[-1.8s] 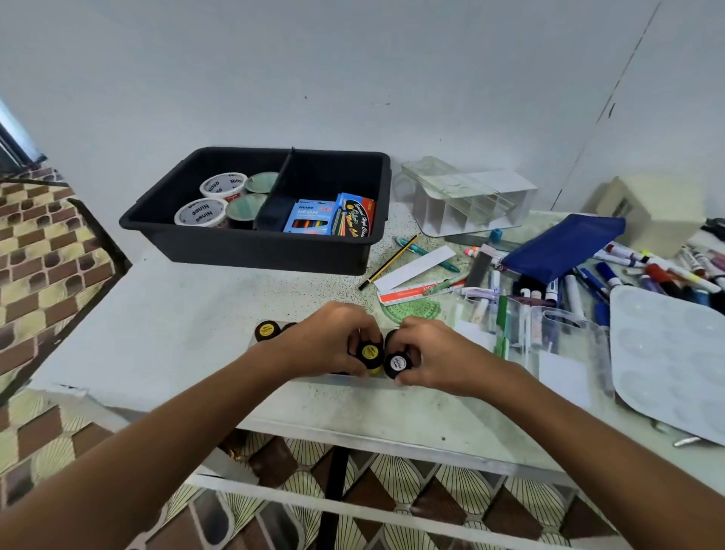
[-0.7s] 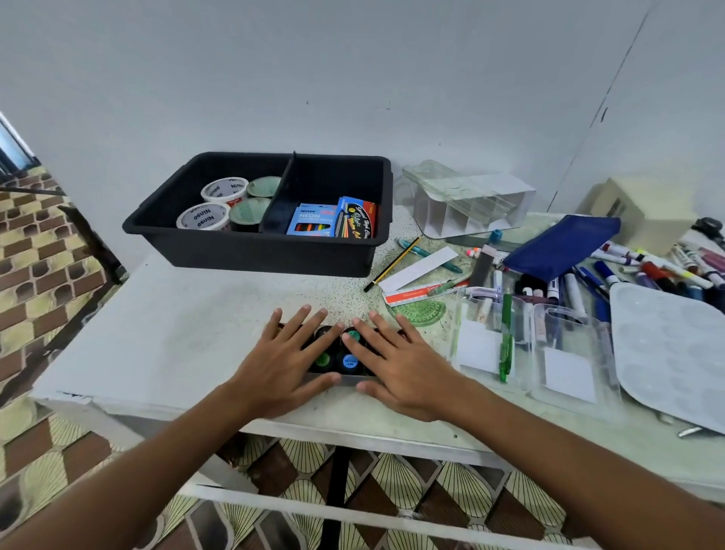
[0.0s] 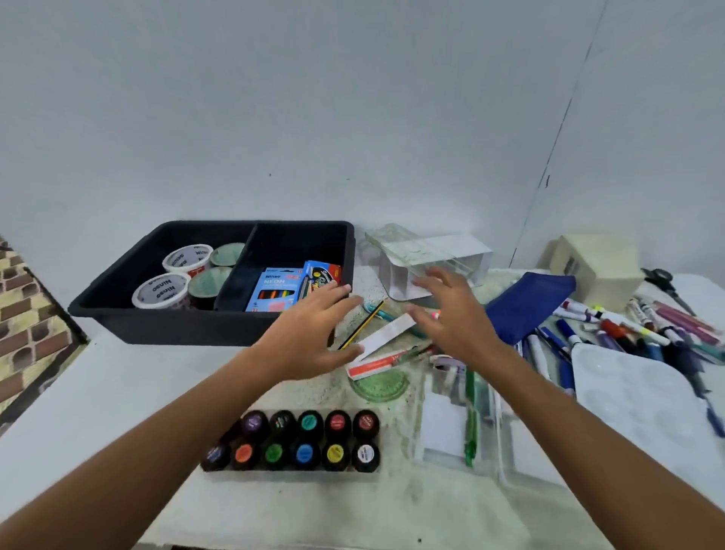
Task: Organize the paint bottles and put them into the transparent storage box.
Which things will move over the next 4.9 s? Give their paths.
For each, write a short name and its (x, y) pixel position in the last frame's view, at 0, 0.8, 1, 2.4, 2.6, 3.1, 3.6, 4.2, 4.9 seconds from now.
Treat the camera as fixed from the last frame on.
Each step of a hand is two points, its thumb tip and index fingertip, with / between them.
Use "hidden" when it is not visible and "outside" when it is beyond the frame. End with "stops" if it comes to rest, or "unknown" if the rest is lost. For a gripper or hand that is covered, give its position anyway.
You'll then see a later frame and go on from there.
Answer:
transparent box of paint bottles: (291, 443) (291, 443) (291, 443) (291, 443) (291, 443) (291, 443) (291, 443) (255, 439) (237, 422)
clear plastic box lid: (417, 252) (414, 249) (396, 263) (292, 434) (290, 436) (252, 431) (253, 431) (254, 430) (238, 416)
left hand: (365, 347)/(361, 293) (373, 284)/(361, 222) (368, 288)/(352, 212) (267, 473)/(267, 393) (269, 471)/(267, 393) (216, 442)/(216, 394) (179, 451)/(156, 426) (179, 447)/(169, 412) (210, 434)/(169, 400)
right hand: (409, 303)/(413, 277) (435, 260)/(460, 235) (435, 255)/(451, 233) (312, 469)/(320, 398) (311, 466)/(318, 397) (274, 438)/(293, 387) (307, 436)/(360, 384) (303, 444)/(347, 395) (244, 458)/(249, 395)

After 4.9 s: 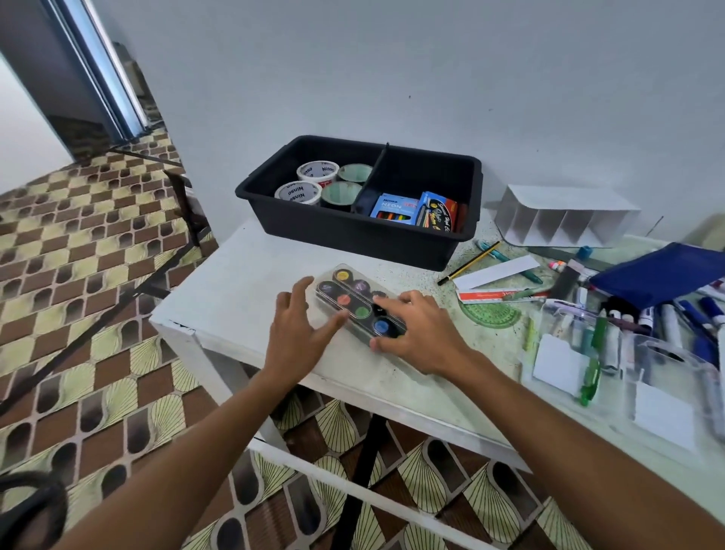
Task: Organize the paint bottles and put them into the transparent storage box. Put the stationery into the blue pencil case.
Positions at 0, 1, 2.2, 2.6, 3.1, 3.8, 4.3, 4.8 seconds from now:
yellow paint bottle: hidden (412, 195) (372, 214) stops
transparent box of paint bottles: (365, 308) (413, 181) (389, 201) stops
clear plastic box lid: (365, 304) (411, 183) (389, 201) stops
blue pencil case: (659, 274) (659, 274) (659, 274) (659, 274) (659, 274) (659, 274) (664, 273) (644, 276)
left hand: (346, 309)/(314, 277) (394, 161)/(383, 133) (378, 215)/(374, 185) (377, 214)/(375, 187) (376, 217)/(378, 191) (635, 287)/(635, 259) (660, 304)/(629, 268) (620, 288)/(626, 263)
right hand: (370, 336)/(376, 290) (436, 192)/(416, 156) (389, 207)/(403, 207) (395, 216)/(395, 212) (399, 203)/(393, 201) (666, 260)/(660, 247) (687, 304)/(653, 250) (685, 319)/(649, 243)

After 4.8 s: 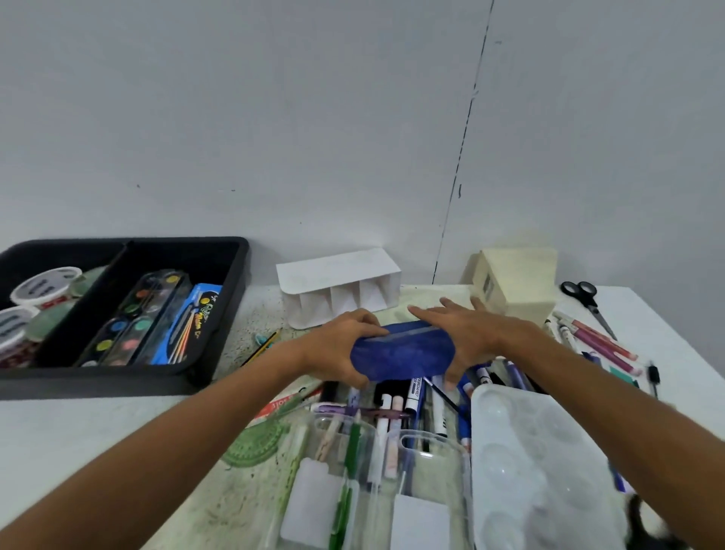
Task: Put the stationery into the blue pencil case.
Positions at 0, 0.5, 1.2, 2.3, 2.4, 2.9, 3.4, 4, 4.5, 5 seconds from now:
blue pencil case: (402, 352) (375, 360) (265, 366) (87, 495) (29, 506) (22, 503) stops
green pen: (347, 482) (347, 482) (347, 482) (347, 482) (347, 482) (347, 482) (421, 421) (402, 403) (441, 374) (433, 351)
purple pen: (357, 411) (357, 411) (357, 411) (357, 411) (357, 411) (357, 411) (383, 411) (384, 372) (430, 370) (423, 351)
gray metal ruler: (341, 336) (341, 336) (341, 336) (341, 336) (341, 336) (341, 336) (341, 336) (341, 336) (378, 346) (387, 285)
left hand: (371, 381)/(387, 338) (332, 399)/(357, 336) (195, 416)/(231, 342) (7, 532)/(52, 463) (75, 527)/(116, 463) (296, 460)/(307, 427) (371, 409)/(368, 407) (393, 364)/(386, 370) (369, 348)/(378, 330) (375, 281)/(378, 282)
right hand: (446, 389)/(411, 306) (410, 390)/(385, 313) (281, 412)/(276, 314) (77, 489)/(99, 458) (157, 454)/(163, 436) (331, 440)/(366, 447) (425, 375)/(437, 408) (384, 353)/(382, 357) (426, 327)/(426, 330) (409, 319)/(418, 317)

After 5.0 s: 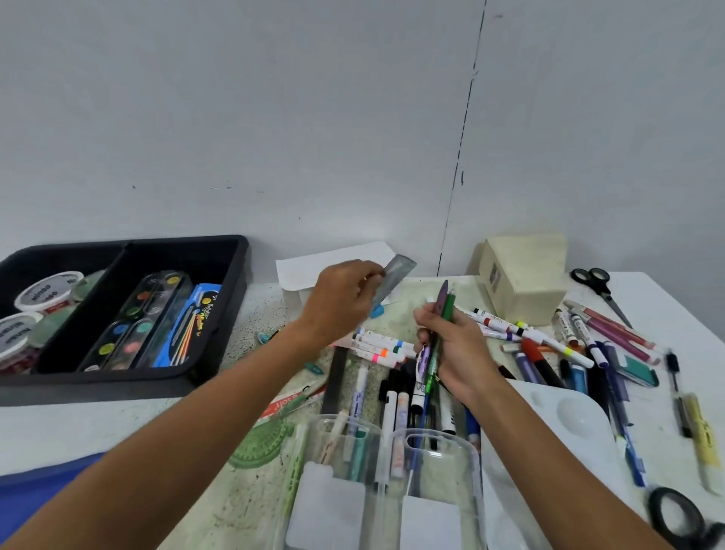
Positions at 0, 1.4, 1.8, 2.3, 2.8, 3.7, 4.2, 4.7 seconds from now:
blue pencil case: (34, 496) (34, 496) (34, 496) (34, 496) (70, 506) (29, 511) (39, 513) (70, 494)
green pen: (437, 346) (323, 371) (291, 332) (168, 365) (70, 447) (77, 460) (76, 462) outside
purple pen: (428, 346) (342, 318) (306, 311) (213, 326) hidden hidden hidden hidden
gray metal ruler: (389, 279) (328, 282) (284, 278) (176, 297) (39, 426) (51, 424) (43, 434) outside
white ruler: hidden (306, 349) (287, 350) (189, 367) (113, 461) (122, 461) (122, 468) (2, 452)
left hand: (376, 275)/(379, 276) (310, 319)/(298, 316) (232, 322)/(238, 340) (133, 376)/(175, 385) outside/(12, 463) outside outside/(23, 479) outside/(37, 465)
right hand: (412, 313)/(421, 311) (322, 317)/(307, 318) (263, 329)/(268, 323) (165, 347)/(171, 351) (53, 468)/(76, 454) (79, 459)/(95, 427) (78, 476)/(86, 450) outside

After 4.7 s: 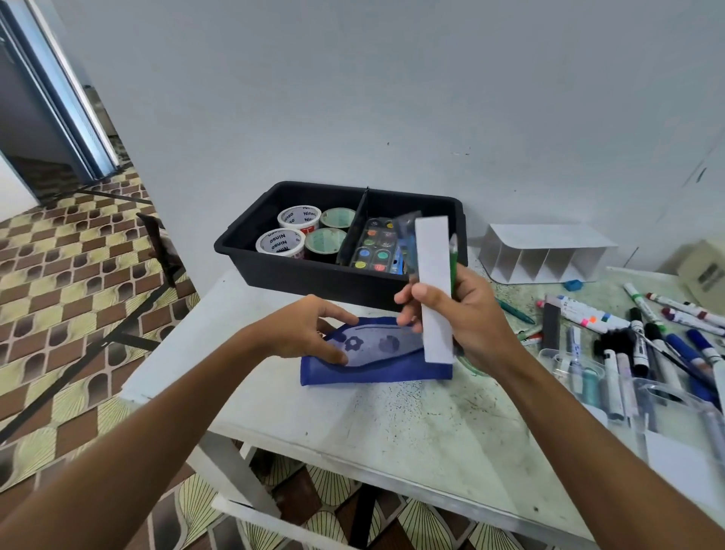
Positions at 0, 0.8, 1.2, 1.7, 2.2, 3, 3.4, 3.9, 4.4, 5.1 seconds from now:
blue pencil case: (374, 353) (374, 356) (352, 340) (344, 339) (331, 342) stops
green pen: (454, 270) (381, 324) (356, 342) hidden hidden hidden hidden hidden hidden hidden
purple pen: hidden (376, 365) (344, 334) hidden hidden hidden hidden hidden hidden hidden
brown pencil lead case: (551, 325) (551, 325) (551, 325) (551, 325) (551, 325) (565, 307) (598, 289) (611, 288) (595, 270) (594, 290)
pale green mechanical pencil: (519, 335) (519, 335) (519, 335) (519, 335) (530, 330) (549, 318) (610, 257) (620, 281) (613, 268) (602, 282)
teal pen: (515, 313) (515, 313) (515, 313) (515, 313) (515, 313) (515, 313) (515, 313) (528, 303) (589, 250) (589, 271)
yellow and black pencil: (475, 300) (475, 300) (475, 300) (475, 300) (475, 300) (475, 300) (475, 300) hidden hidden (529, 283)
left hand: (350, 357)/(360, 324) (345, 362)/(355, 324) (324, 359)/(332, 313) (333, 368)/(335, 358) (500, 347)/(505, 335) (527, 324)/(521, 324) (569, 284)/(571, 282) (512, 302)/(518, 297) (575, 239)/(575, 238) (507, 292)/(512, 275)
right hand: (415, 286)/(408, 281) (381, 330)/(377, 314) (393, 344)/(384, 319) (410, 347)/(399, 335) (534, 376)/(546, 343) (557, 288)/(566, 301) (570, 262)/(576, 271) (581, 273)/(585, 274) (563, 270)/(565, 266) (560, 282)/(561, 275)

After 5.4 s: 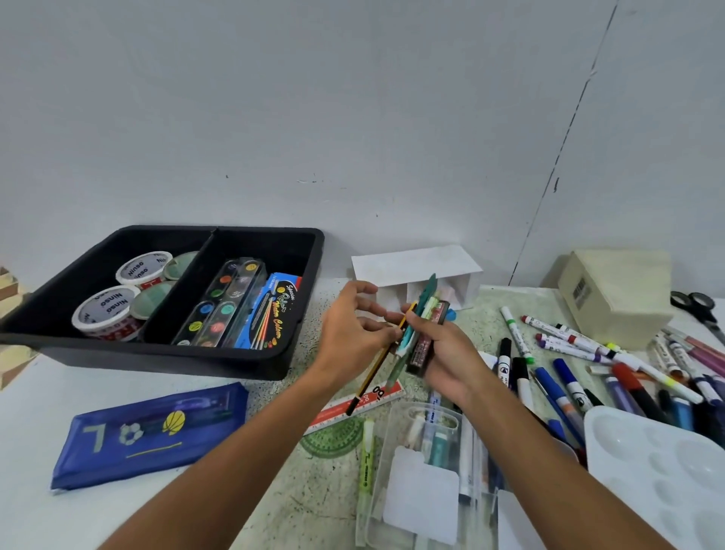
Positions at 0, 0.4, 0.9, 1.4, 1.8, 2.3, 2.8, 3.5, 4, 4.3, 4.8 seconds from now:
blue pencil case: (149, 433) (149, 433) (149, 433) (149, 433) (161, 433) (151, 431) (156, 428) (124, 435) (130, 435) (145, 440) (129, 448)
brown pencil lead case: (428, 336) (438, 318) (382, 329) (236, 401) (179, 404) (183, 423) (161, 401) hidden hidden hidden hidden
pale green mechanical pencil: (415, 338) (417, 327) (362, 327) (200, 395) (138, 405) (142, 426) (119, 404) hidden hidden hidden hidden
teal pen: (417, 314) (426, 295) (363, 307) (202, 383) (141, 396) (145, 415) (122, 391) hidden hidden hidden hidden
yellow and black pencil: (381, 358) (384, 338) (339, 322) (162, 395) (96, 409) (100, 434) (73, 408) hidden hidden hidden hidden
red and white ruler: (355, 406) (355, 406) (355, 406) (355, 406) (355, 406) (355, 406) (355, 406) (355, 406) (355, 406) (355, 406) (321, 414)
left hand: (401, 329)/(378, 292) (350, 311)/(363, 325) (307, 317)/(356, 321) (178, 383)/(250, 380) (102, 455)/(108, 414) (91, 449)/(114, 438) (95, 427)/(127, 398) (101, 469)/(134, 397) (109, 449)/(123, 402) (110, 477)/(130, 448) (256, 466)/(267, 444)
right hand: (402, 316)/(396, 308) (401, 304)/(402, 292) (347, 313)/(346, 298) (197, 394)/(196, 372) (147, 404)/(143, 390) (147, 424)/(148, 408) (128, 399)/(126, 381) (183, 424)/(165, 424) (168, 475)/(146, 381) (200, 447)/(198, 431) (311, 398)/(303, 387)

